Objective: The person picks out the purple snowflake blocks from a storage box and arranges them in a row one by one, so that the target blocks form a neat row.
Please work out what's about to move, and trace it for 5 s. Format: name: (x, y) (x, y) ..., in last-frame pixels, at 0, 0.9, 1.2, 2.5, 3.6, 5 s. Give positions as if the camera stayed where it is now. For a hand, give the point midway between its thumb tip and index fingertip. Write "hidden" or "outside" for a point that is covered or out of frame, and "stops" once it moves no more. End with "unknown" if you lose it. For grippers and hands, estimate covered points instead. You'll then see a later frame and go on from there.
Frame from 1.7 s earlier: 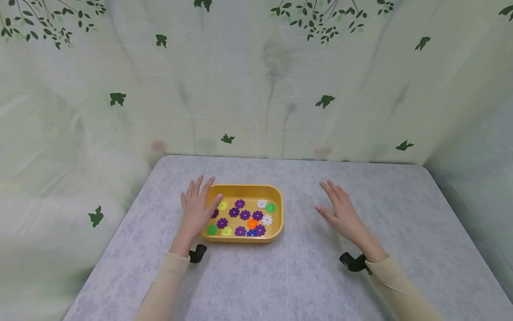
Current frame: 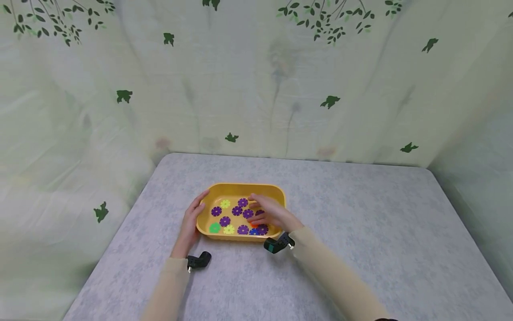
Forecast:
purple snowflake block: (248, 214) (242, 218) (241, 218) (253, 207) (295, 216) (295, 216)
right hand: (243, 197) (235, 209) (230, 210) (246, 202) (291, 211) (246, 202)

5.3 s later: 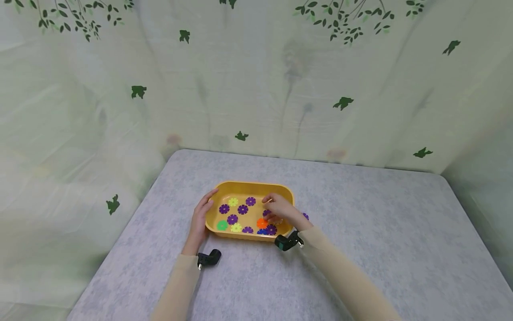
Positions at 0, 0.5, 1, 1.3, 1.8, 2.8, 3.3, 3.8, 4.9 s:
purple snowflake block: (266, 213) (267, 215) (264, 215) (261, 209) (281, 199) (318, 220) stops
right hand: (256, 204) (255, 208) (255, 211) (253, 203) (275, 195) (312, 216) (304, 200) (264, 192) (242, 202)

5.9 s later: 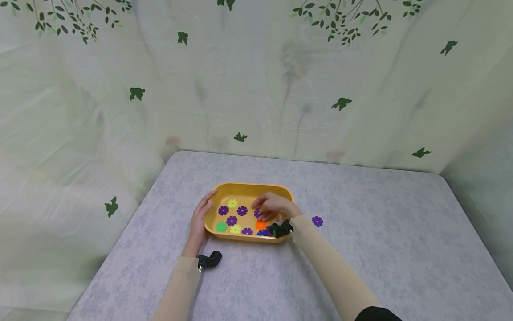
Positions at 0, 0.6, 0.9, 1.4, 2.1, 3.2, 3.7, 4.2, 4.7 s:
purple snowflake block: (259, 213) (259, 210) (265, 205) (301, 203) (333, 222) stops
right hand: (249, 209) (250, 208) (256, 200) (293, 198) (325, 217) (266, 203) (253, 217) (254, 223) (256, 225)

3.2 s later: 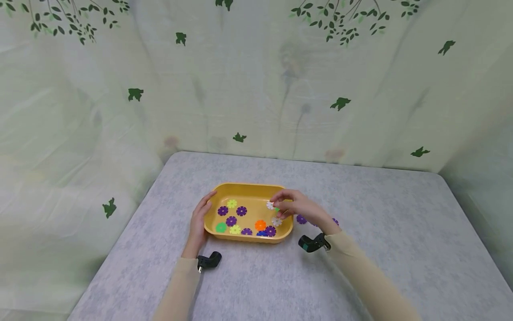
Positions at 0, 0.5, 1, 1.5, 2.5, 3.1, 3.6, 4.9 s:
purple snowflake block: (271, 231) (271, 231) (269, 230) (264, 231) (262, 233) (263, 225) (273, 208) (350, 225)
right hand: (266, 203) (253, 217) (254, 223) (255, 226) (253, 233) (255, 223) (263, 204) (341, 219)

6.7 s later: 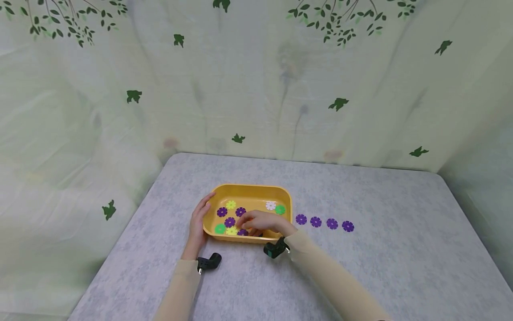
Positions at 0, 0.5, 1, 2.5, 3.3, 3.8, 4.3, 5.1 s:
purple snowflake block: (243, 233) (243, 233) (249, 221) (364, 224) (365, 227) stops
right hand: (233, 228) (235, 232) (240, 216) (356, 218) (327, 204) (266, 203) (238, 203) (232, 207)

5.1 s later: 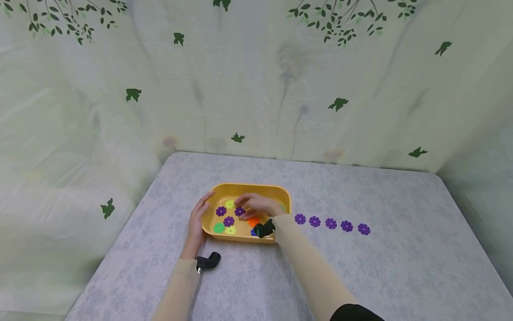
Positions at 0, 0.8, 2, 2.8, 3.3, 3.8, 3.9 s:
purple snowflake block: (240, 211) (246, 207) (329, 207) (381, 232) stops
right hand: (231, 207) (237, 205) (321, 203) (372, 225) (353, 211) (283, 198) (270, 198)

